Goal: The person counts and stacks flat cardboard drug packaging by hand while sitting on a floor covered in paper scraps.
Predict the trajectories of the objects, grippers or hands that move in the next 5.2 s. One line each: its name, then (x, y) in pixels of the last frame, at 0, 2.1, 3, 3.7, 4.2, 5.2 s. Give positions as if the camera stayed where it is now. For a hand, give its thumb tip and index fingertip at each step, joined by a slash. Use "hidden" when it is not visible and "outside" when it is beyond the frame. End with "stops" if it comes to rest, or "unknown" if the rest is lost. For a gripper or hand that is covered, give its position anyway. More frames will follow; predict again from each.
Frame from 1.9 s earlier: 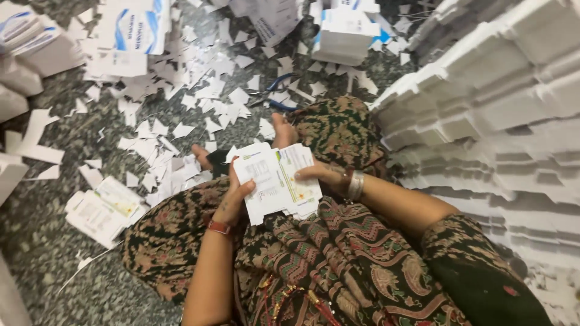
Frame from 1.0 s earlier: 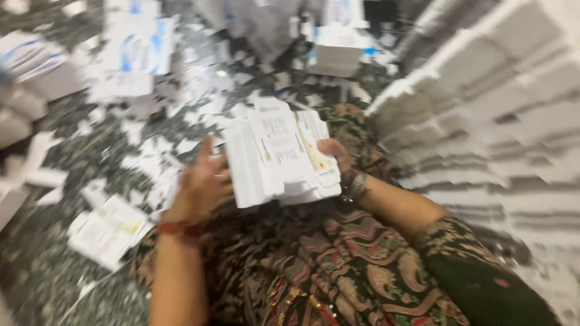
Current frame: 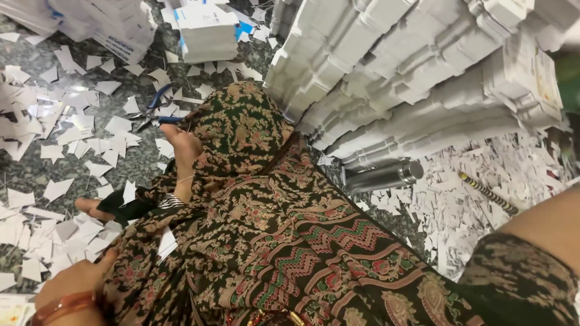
stack of white cartons with green-yellow print: (16, 311) (16, 311) (16, 311) (16, 311) outside (22, 252)
left hand: (114, 252)/(90, 273) (115, 256)/(103, 267) (121, 260)/(106, 272) outside outside (40, 253)/outside

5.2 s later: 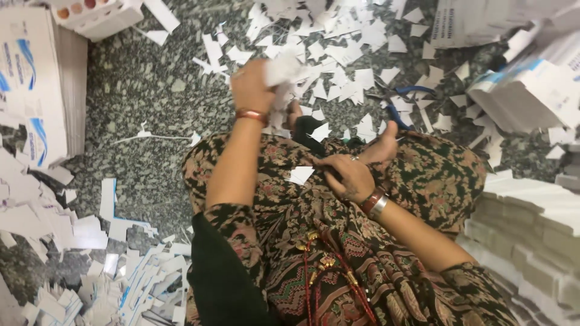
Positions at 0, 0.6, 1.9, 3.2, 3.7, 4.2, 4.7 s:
stack of white cartons with green-yellow print: (283, 80) (371, 119) (352, 94) (318, 81) (340, 76) (339, 82) (340, 76)
bunch of white paper scraps: (295, 54) (295, 54) (297, 69) hidden hidden hidden hidden
left hand: (277, 87)/(266, 65) (352, 127)/(360, 94) (285, 124)/(302, 75) (281, 99)/(251, 48) (318, 90)/(316, 52) (317, 98)/(307, 46) (319, 96)/(305, 42)
right hand: (328, 174)/(322, 163) (371, 128)/(387, 99) (359, 109)/(369, 83) (336, 87)/(336, 70) (351, 89)/(377, 42) (346, 96)/(358, 65) (354, 82)/(360, 64)

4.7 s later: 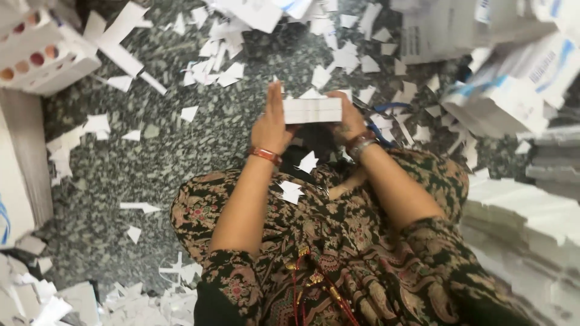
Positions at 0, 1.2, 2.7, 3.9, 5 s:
stack of white cartons with green-yellow print: (313, 110) (482, 109) hidden hidden hidden
left hand: (295, 128)/(275, 83) (496, 118)/(457, 61) (408, 167)/(404, 125) (286, 141)/(272, 118) (89, 184)/(72, 183)
right hand: (326, 112)/(328, 96) (342, 133)/(327, 120) (329, 161)/(330, 147) (303, 166)/(296, 156) (314, 152)/(304, 131)

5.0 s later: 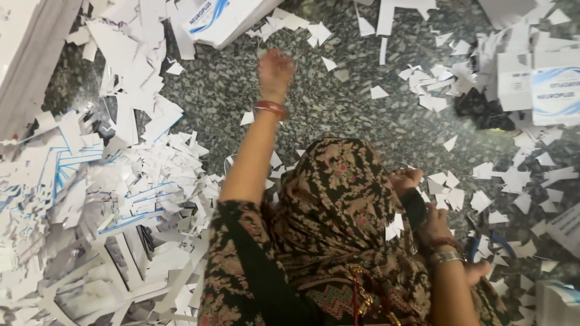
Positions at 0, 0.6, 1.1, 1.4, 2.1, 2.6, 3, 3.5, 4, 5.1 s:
stack of long blue-white Neuroplus cartons: (222, 16) (233, 55) (261, 41) (276, 32) (275, 53) (293, 70) (296, 80) (316, 93) (445, 102) (502, 178)
left hand: (285, 67)/(277, 54) (233, 67)/(213, 48) (233, 68)/(224, 60) (266, 96)/(249, 89) (302, 123)/(286, 112) (337, 129)/(329, 119) (344, 133)/(337, 128) (357, 150)/(348, 140) (360, 123)/(350, 91) (423, 144)/(463, 115)
right hand: (420, 225)/(428, 205) (426, 202)/(432, 188) (423, 197)/(430, 186) (419, 192)/(426, 184) (436, 171)/(454, 157) (355, 94)/(363, 81) (359, 99)/(361, 92) (368, 127)/(370, 110) (476, 155)/(509, 112) (473, 225)/(529, 193)

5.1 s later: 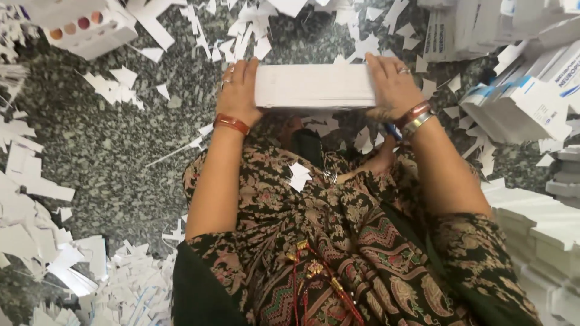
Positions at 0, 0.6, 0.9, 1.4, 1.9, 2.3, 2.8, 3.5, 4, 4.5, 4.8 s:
stack of long blue-white Neuroplus cartons: (314, 87) (320, 101) (315, 98) (312, 91) (316, 85) (313, 94) (308, 95) (319, 90) (314, 87) (310, 86) (306, 84)
left hand: (262, 107)/(255, 59) (257, 103)/(269, 64) (273, 114)/(259, 57) (279, 88)/(247, 63) (299, 80)/(262, 45) (308, 146)/(284, 83) (273, 119)/(250, 68) (276, 119)/(252, 71) (271, 109)/(254, 70) (270, 113)/(246, 68) (270, 110)/(243, 61)
right hand: (368, 117)/(372, 55) (349, 133)/(366, 68) (318, 124)/(331, 70) (319, 120)/(329, 66) (328, 119)/(329, 62) (325, 114)/(334, 66) (291, 122)/(297, 66) (267, 67)/(270, 63) (267, 124)/(266, 86) (256, 100)/(262, 63) (259, 71)/(263, 59)

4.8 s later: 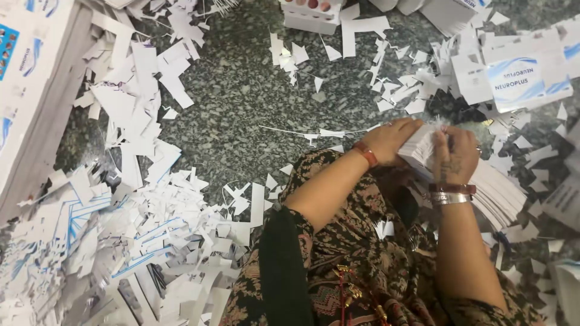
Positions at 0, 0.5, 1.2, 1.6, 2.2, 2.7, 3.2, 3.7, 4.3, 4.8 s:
stack of long blue-white Neuroplus cartons: (462, 172) (466, 179) (471, 181) (468, 178) (464, 185) (489, 194) (476, 192) (472, 187) (477, 189) (474, 192)
left hand: (404, 166)/(420, 119) (406, 169)/(425, 123) (404, 163)/(425, 123) (404, 163)/(425, 124) (403, 178)/(420, 136) (416, 180)/(435, 139) (409, 177)/(430, 141) (406, 169)/(426, 134) (406, 175)/(428, 134) (403, 170)/(423, 131)
right hand: (435, 136)/(443, 130) (443, 141)/(448, 133) (418, 150)/(442, 147) (431, 140)/(438, 149) (455, 165)/(471, 158) (448, 158)/(462, 149) (462, 157)/(464, 153) (437, 155)/(451, 150) (465, 151)/(468, 154) (429, 169)/(451, 153)

